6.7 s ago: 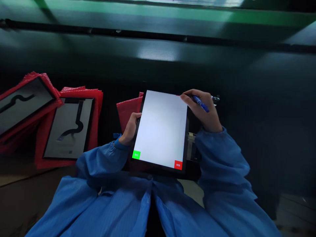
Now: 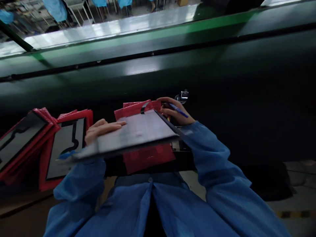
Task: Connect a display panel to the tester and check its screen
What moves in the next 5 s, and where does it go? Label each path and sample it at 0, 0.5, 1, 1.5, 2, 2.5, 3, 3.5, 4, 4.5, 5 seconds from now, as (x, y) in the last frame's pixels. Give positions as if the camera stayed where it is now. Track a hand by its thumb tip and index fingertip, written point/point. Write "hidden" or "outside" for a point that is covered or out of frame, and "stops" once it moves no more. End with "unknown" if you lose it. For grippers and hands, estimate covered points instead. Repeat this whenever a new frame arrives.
display panel with black flex cable: (131, 134) (142, 132) (142, 130) (143, 133) (128, 135) (69, 147) stops
display panel with black flex cable: hidden hidden hidden hidden (151, 135) (151, 135) (142, 132) stops
blue pen: (178, 110) (181, 126) (171, 134) (179, 130) (178, 125) (180, 128) (171, 154) (162, 152) (179, 142) (164, 135) (160, 133)
red bubble-wrap sleeve: (146, 148) (146, 148) (146, 148) (142, 137) (125, 140) (67, 149) stops
orange tester ribbon cable: hidden (166, 130) (164, 131) (162, 132) (163, 133) (164, 133) (142, 138) (149, 138) (149, 137) (146, 134) (146, 127)
left hand: (116, 130)/(118, 125) (128, 135)/(138, 126) (154, 134)/(151, 135) (122, 135)/(121, 139) (112, 136)/(112, 136) (41, 145)/(39, 147) (132, 124)/(129, 115) (132, 125)/(129, 114) (141, 128)/(141, 120) (132, 117)/(143, 119) (141, 125)/(140, 128)
right hand: (158, 111)/(157, 104) (162, 124)/(172, 121) (152, 134)/(163, 132) (159, 126)/(171, 125) (160, 127)/(170, 124) (159, 125)/(169, 122) (151, 137)/(152, 137) (143, 147)/(151, 151) (158, 131)/(158, 134) (145, 132)/(154, 130) (141, 129)/(152, 126)

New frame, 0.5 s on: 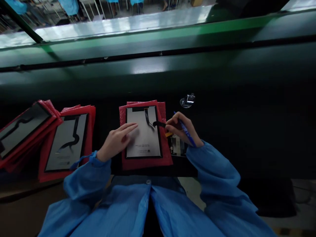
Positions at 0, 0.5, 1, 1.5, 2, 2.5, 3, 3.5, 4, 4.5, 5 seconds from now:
display panel with black flex cable: (143, 132) (143, 131) (144, 134) (129, 134) (70, 141) stops
display panel with black flex cable: hidden hidden hidden (152, 136) (152, 136) (143, 132) stops
blue pen: (185, 130) (174, 138) (182, 134) (181, 129) (184, 133) (172, 159) (162, 155) (181, 147) (166, 138) (163, 136) (163, 136)
red bubble-wrap sleeve: (144, 136) (144, 136) (145, 138) (128, 139) (68, 143) stops
orange tester ribbon cable: (168, 134) (166, 134) (164, 135) (165, 135) (166, 136) (143, 139) (150, 140) (150, 139) (148, 135) (149, 128) (149, 129)
left hand: (129, 134)/(140, 126) (155, 137)/(152, 137) (123, 133)/(121, 137) (113, 134)/(113, 134) (42, 137)/(40, 138) (134, 124)/(131, 114) (134, 124)/(132, 113) (142, 128)/(143, 120) (135, 117)/(145, 120) (143, 126)/(141, 129) (144, 127)/(143, 131)
right hand: (165, 127)/(175, 124) (154, 136)/(165, 135) (162, 128)/(174, 129) (163, 129)/(173, 127) (162, 127)/(172, 125) (153, 139)/(154, 139) (143, 148)/(150, 153) (160, 134)/(160, 136) (147, 134)/(156, 132) (143, 130)/(154, 128) (144, 130)/(155, 130)

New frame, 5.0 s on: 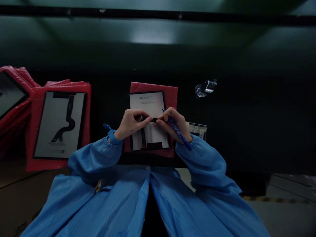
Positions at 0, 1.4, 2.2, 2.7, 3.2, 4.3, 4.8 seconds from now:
display panel with black flex cable: (150, 121) (149, 122) (151, 122) (147, 114) (141, 104) stops
blue pen: (178, 131) (178, 134) (159, 159) (182, 161) (209, 163) (247, 142) (228, 131)
orange tester ribbon cable: (160, 120) hidden hidden hidden (176, 131) stops
left hand: (154, 117)/(150, 121) (158, 123)/(155, 125) (137, 138)/(139, 144) (140, 121)/(148, 115) (98, 90)/(115, 83) (115, 90)/(129, 89) (116, 92)/(128, 95)
right hand: (155, 122)/(166, 121) (154, 127)/(165, 125) (149, 149)/(153, 136) unknown

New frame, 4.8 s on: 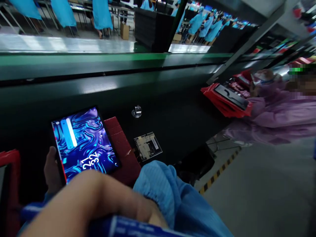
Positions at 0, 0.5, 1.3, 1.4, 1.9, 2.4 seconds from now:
display panel with black flex cable: (85, 146) (92, 148) (99, 147) stops
blue pen: (145, 138) (120, 137) (110, 118) (117, 113) (119, 154) (108, 170)
clear protective film: hidden hidden hidden hidden (88, 137) (70, 171)
left hand: (56, 145)/(72, 142) (62, 143)/(82, 139) (70, 146)/(88, 141) (69, 146)/(87, 143) (68, 147)/(82, 147) (64, 152)/(80, 151)

